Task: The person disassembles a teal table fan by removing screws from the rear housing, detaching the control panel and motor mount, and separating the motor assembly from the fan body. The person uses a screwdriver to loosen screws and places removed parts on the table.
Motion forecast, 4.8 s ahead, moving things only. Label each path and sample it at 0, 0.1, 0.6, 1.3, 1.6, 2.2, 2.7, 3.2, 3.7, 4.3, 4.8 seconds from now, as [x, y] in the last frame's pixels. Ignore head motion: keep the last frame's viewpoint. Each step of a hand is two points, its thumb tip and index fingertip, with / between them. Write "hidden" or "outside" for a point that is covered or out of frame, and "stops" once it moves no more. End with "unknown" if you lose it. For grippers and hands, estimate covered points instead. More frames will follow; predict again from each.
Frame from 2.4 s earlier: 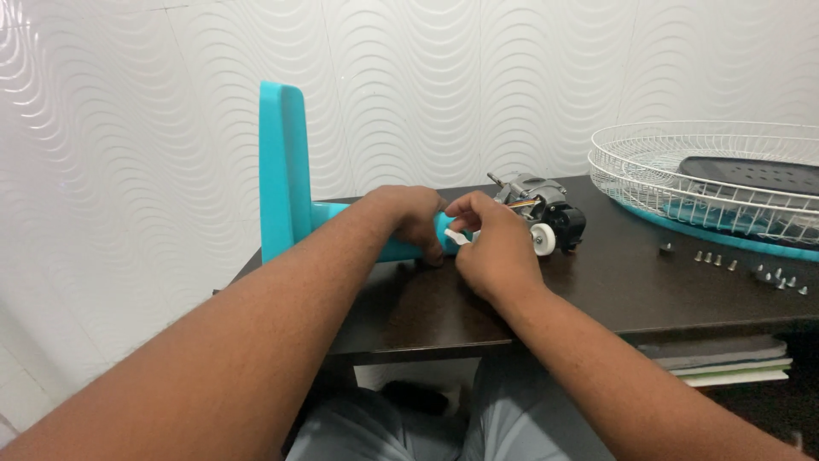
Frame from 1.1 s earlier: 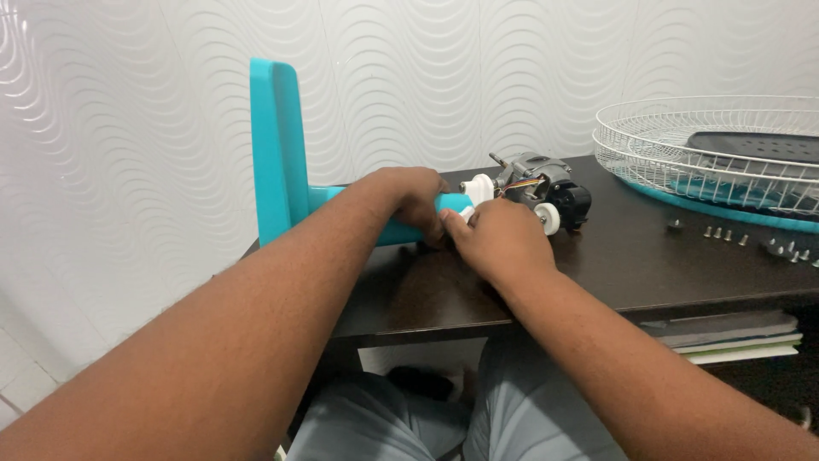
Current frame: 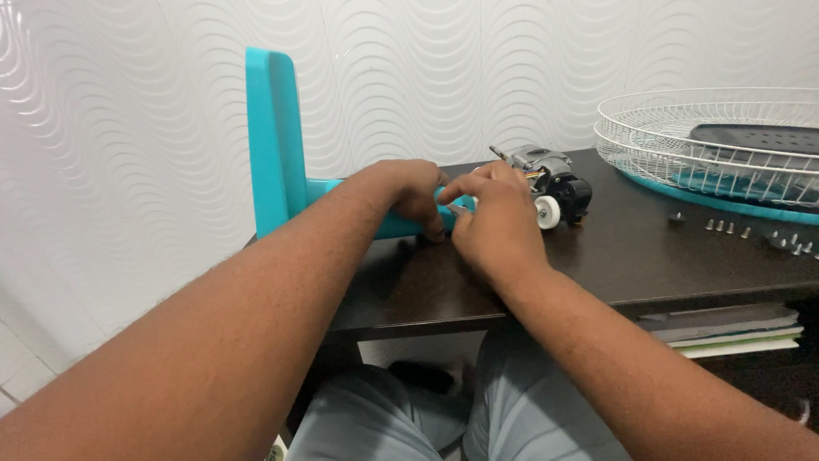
teal fan stand with base: [294, 192] [293, 192] [293, 192] [292, 189] [289, 191] [290, 188] [289, 187] [289, 183] [283, 169] [307, 157] [312, 125]
white wing knob bolt: [457, 209] [453, 211] [467, 211] hidden hidden [621, 211] [629, 200] [637, 188] [646, 174] stops
yellow-handled screwdriver: hidden hidden hidden hidden hidden hidden hidden hidden [579, 212] [599, 185] [619, 113]
fan motor with white mount: [545, 182] [545, 182] [545, 182] [545, 182] [545, 182] [545, 182] [545, 182] [545, 182] [539, 181] [550, 150] [536, 97]
left hand: [433, 242]/[445, 201] [432, 243]/[444, 203] [432, 241]/[442, 200] [434, 244]/[441, 202] [432, 244]/[439, 198] [432, 243]/[440, 195] [432, 243]/[440, 196] [438, 243]/[445, 194] [441, 221]/[440, 183] [454, 201]/[453, 169] [472, 170]/[466, 135]
right hand: [462, 209]/[454, 193] [467, 202]/[471, 195] [458, 207]/[481, 210] [564, 156]/[578, 140] [637, 183]/[651, 180] [617, 219]/[636, 221] [612, 209]/[626, 209] [572, 239]/[593, 239] [570, 255]/[592, 230] [611, 182]/[611, 181] [655, 100]/[635, 112]

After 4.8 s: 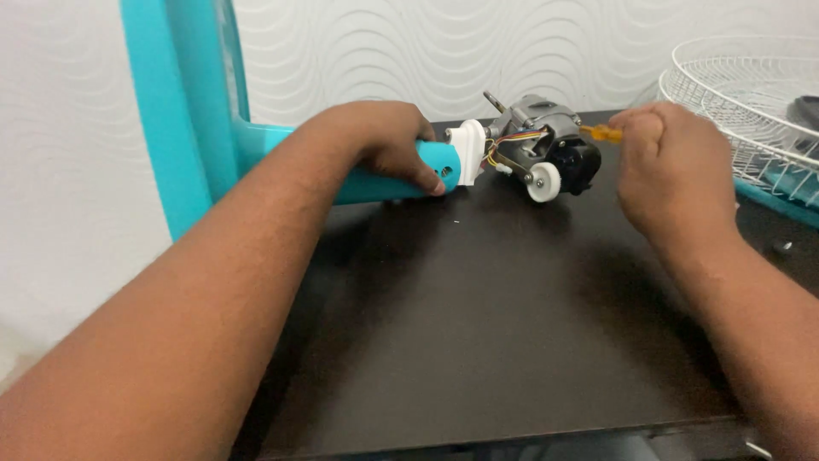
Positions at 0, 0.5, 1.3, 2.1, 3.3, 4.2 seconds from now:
teal fan stand with base: [233, 154] [181, 174] [209, 196] [208, 216] [202, 221] [220, 222]
yellow-handled screwdriver: [604, 133] [564, 115] [457, 196] [468, 238] [446, 243] [433, 240]
left hand: [433, 200]/[427, 152] [395, 210]/[393, 179] [394, 226]/[391, 204] [407, 246]/[398, 214] [401, 257]/[391, 217] [401, 251]/[395, 212]
right hand: [648, 119]/[623, 129] [541, 94]/[552, 105] [444, 193]/[459, 187] [449, 228]/[451, 224] [433, 239]/[448, 244] [434, 260]/[446, 255]

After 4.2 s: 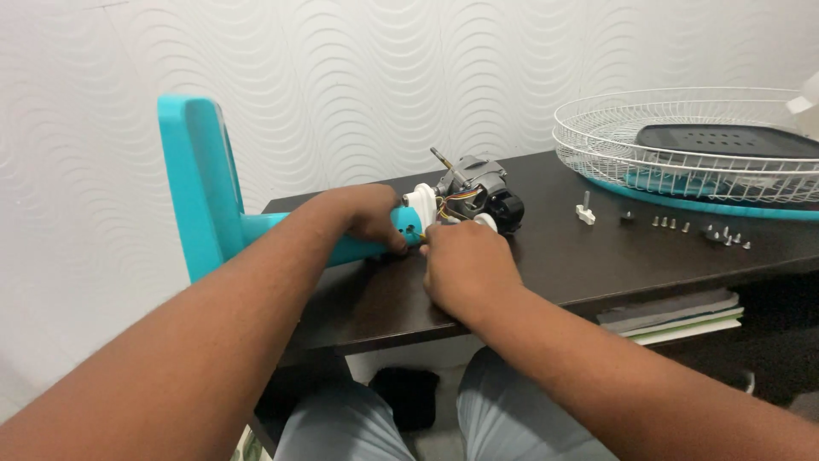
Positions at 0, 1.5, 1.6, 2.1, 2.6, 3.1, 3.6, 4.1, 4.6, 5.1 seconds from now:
yellow-handled screwdriver: [426, 238] [442, 239] [432, 231] [439, 231] [449, 234] [449, 237] [449, 239] [450, 235] [450, 235] [435, 230]
left hand: [399, 253]/[394, 219] [403, 253]/[399, 215] [403, 253]/[398, 216] [403, 252]/[397, 216] [401, 242]/[405, 213] [398, 232]/[409, 220] stops
right hand: [427, 256]/[438, 253] [425, 230]/[437, 224] [434, 222]/[450, 234] [436, 216]/[448, 230] [439, 228]/[445, 229] [435, 233]/[439, 227] [429, 231]/[435, 222] [429, 232]/[436, 221] [425, 226]/[443, 219] [438, 224]/[445, 231]

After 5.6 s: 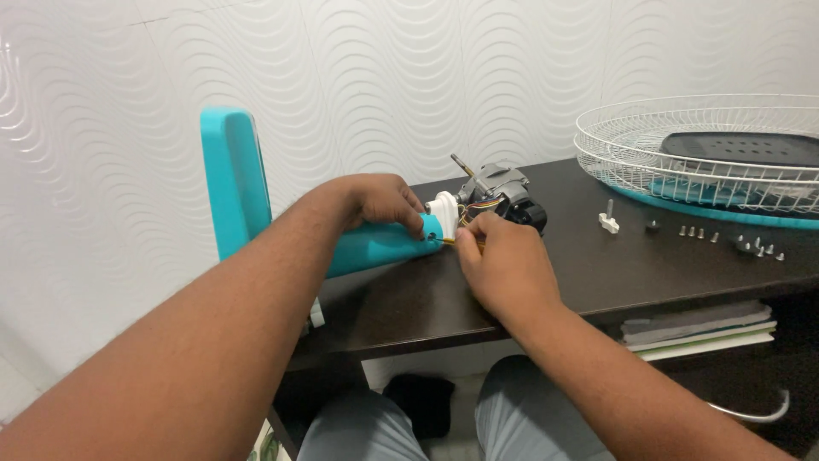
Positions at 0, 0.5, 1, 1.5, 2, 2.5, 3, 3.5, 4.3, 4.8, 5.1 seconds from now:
yellow-handled screwdriver: [458, 242] [468, 246] [467, 245] [468, 246] [471, 248] [474, 237] [479, 236] [466, 226] [448, 211] [461, 233] [459, 236]
long metal bolt: hidden hidden hidden hidden hidden hidden [433, 237] [433, 237] [437, 236] [436, 242] [459, 238]
left hand: [416, 240]/[425, 228] [416, 239]/[424, 228] [415, 241]/[424, 229] [416, 239]/[424, 228] [416, 240]/[425, 227] [416, 239]/[423, 230] [423, 243]/[411, 233] [424, 247]/[410, 234] [429, 242]/[424, 237] [441, 201]/[419, 220] [441, 204]/[422, 219]
right hand: [459, 235]/[467, 237] [450, 243]/[456, 236] [448, 246]/[452, 230] [448, 244]/[453, 231] [451, 241]/[461, 231] [462, 234]/[460, 225] [462, 230]/[464, 223] [461, 229]/[453, 222] [439, 246]/[448, 239] stops

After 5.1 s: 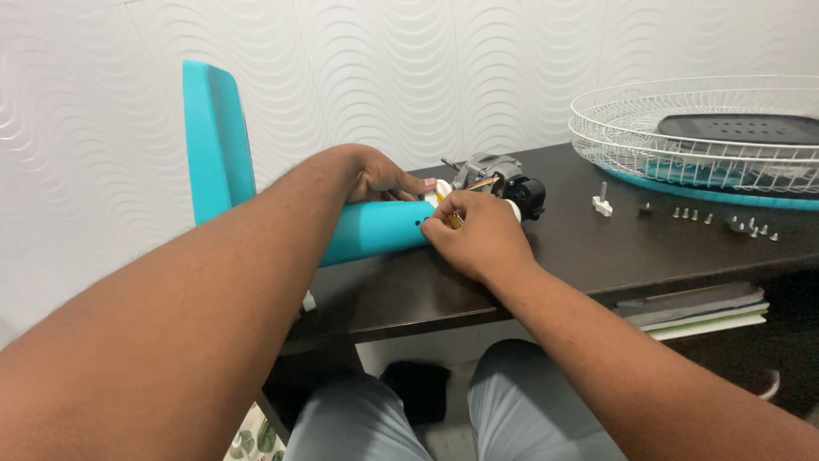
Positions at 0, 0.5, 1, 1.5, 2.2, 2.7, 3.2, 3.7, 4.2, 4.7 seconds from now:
teal fan stand with base: [243, 190] [245, 200] [244, 215] [271, 220] stops
yellow-handled screwdriver: [452, 215] [461, 208] [573, 177] [669, 184] [625, 175] [553, 195] [564, 193] [648, 182] stops
long metal bolt: [453, 218] [496, 208] [545, 197] [633, 207] hidden hidden hidden [610, 210] stops
small metal nut: hidden hidden hidden hidden hidden [526, 222] [536, 228] [622, 219] stops
left hand: [434, 185]/[415, 201] [438, 188]/[415, 201] [430, 191]/[404, 198] [385, 156]/[397, 149] [524, 229]/[542, 224] [526, 219]/[522, 204] [521, 222]/[520, 212] [517, 223]/[520, 219] stops
right hand: [430, 225]/[442, 222] [440, 222]/[453, 225] [547, 213]/[562, 214] [646, 222]/[658, 213] [606, 217]/[620, 209] [536, 235]/[531, 214] [548, 235]/[550, 223] [630, 222]/[635, 217] [627, 225]/[633, 221] [638, 222]/[634, 216]

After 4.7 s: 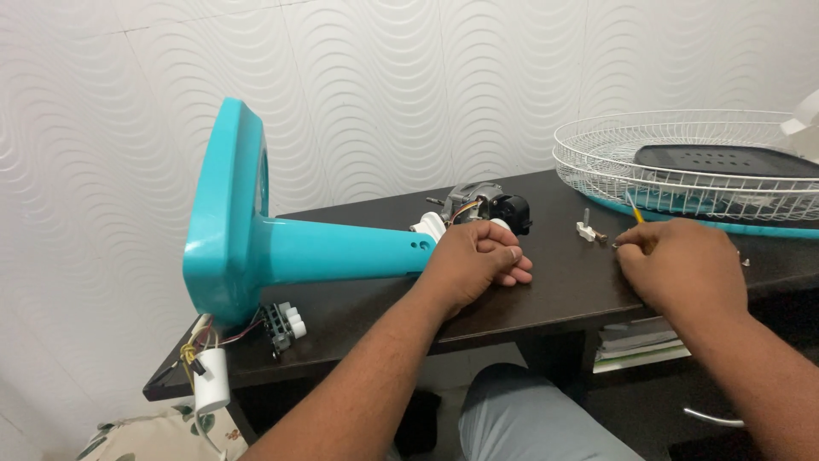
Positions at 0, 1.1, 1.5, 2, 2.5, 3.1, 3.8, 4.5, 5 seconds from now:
teal fan stand with base: [276, 250] [276, 250] [276, 228] [280, 239] [274, 238] [246, 253] [272, 220] [319, 190] [322, 192]
yellow-handled screwdriver: [639, 216] [630, 244] [580, 253] [562, 202] [546, 195] [544, 214] [548, 211] [569, 192] [573, 197]
fan motor with white mount: [482, 209] [482, 209] [482, 209] [482, 209] [478, 217] [478, 219] [483, 221] [482, 221] [470, 223]
left hand: [514, 249]/[517, 248] [435, 223]/[410, 200] [420, 275]/[406, 237] [425, 285]/[409, 236] [409, 291]/[410, 232] [393, 274]/[395, 223] [355, 276]/[398, 240] [366, 260]/[404, 222] [370, 269]/[395, 237]
right hand: [628, 250]/[624, 244] [605, 268]/[608, 247] [546, 274]/[563, 253] [502, 216]/[547, 186] [476, 234]/[517, 206] [474, 228]/[529, 216] [483, 234]/[532, 214] [522, 197]/[531, 222] [517, 208]/[529, 208]

